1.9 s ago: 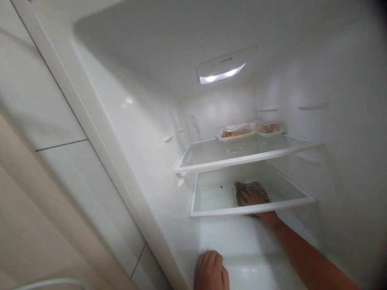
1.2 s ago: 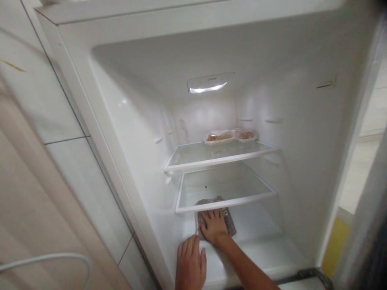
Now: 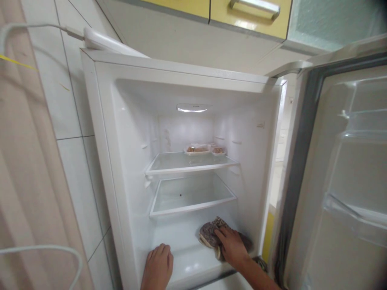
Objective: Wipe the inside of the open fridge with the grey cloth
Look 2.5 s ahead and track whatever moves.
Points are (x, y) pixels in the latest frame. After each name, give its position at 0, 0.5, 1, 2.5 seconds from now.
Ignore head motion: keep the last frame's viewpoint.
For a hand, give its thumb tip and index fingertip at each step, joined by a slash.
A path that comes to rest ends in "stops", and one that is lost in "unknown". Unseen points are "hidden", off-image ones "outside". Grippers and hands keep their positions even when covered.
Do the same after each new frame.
grey patterned cloth: (221, 236) (225, 227) (180, 231) (162, 239)
left hand: (167, 252)/(171, 254) (165, 256)/(170, 259) (166, 257)/(169, 241) (165, 241)/(165, 235)
right hand: (225, 247)/(215, 232) (224, 233)/(223, 221) (168, 241)/(170, 228) unknown

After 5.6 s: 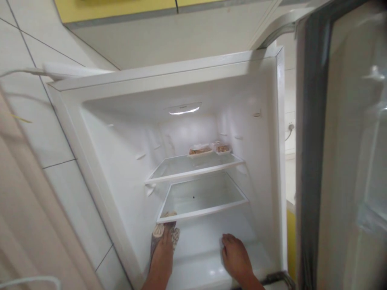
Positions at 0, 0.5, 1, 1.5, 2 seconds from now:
grey patterned cloth: (164, 234) (166, 231) (173, 202) (174, 201) (170, 229)
left hand: (172, 249)/(179, 235) (171, 246)/(179, 233) (180, 206)/(183, 195) (182, 204)/(185, 196) (183, 232)/(185, 227)

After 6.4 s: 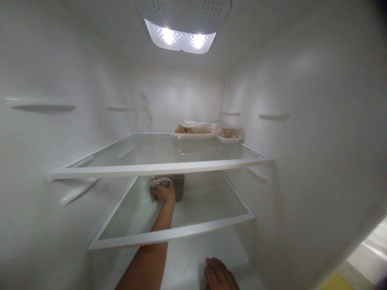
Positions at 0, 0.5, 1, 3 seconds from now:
grey patterned cloth: (168, 187) hidden hidden (238, 226)

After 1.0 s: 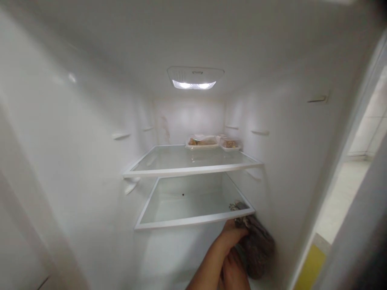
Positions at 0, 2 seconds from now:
right hand: (222, 265)/(216, 249) (242, 227)/(234, 215)

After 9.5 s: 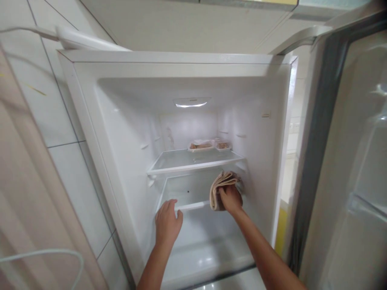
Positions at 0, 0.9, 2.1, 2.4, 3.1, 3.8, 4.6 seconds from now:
grey patterned cloth: (224, 189) hidden (224, 184) (219, 178) (176, 189) (188, 199) (219, 179)
left hand: (178, 210)/(179, 202) (172, 230)/(176, 209) (173, 227)/(172, 208) (173, 226)/(172, 210) (172, 226)/(171, 211) (167, 229)/(174, 210) (172, 229)/(175, 209)

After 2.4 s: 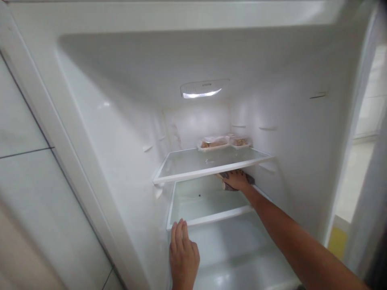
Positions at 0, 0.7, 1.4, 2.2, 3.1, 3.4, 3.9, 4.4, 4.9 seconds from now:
grey patterned cloth: (235, 180) (187, 194) (204, 208) (237, 181) (196, 195) (243, 191) (228, 199) (189, 218) (189, 213)
left hand: (188, 242)/(186, 223) (186, 242)/(185, 225) (182, 248)/(188, 224) (187, 248)/(190, 223) (185, 251)/(190, 223) (184, 251)/(190, 223) (187, 249)/(188, 223) (184, 271)/(169, 248) (196, 231)/(196, 206)
right hand: (224, 178)/(227, 173) (169, 201)/(176, 189) (198, 229)/(196, 204) (232, 181)/(231, 177) (188, 204)/(189, 193) (232, 196)/(230, 188) (216, 205)/(217, 197) (206, 198)/(204, 187) (242, 196)/(238, 188)

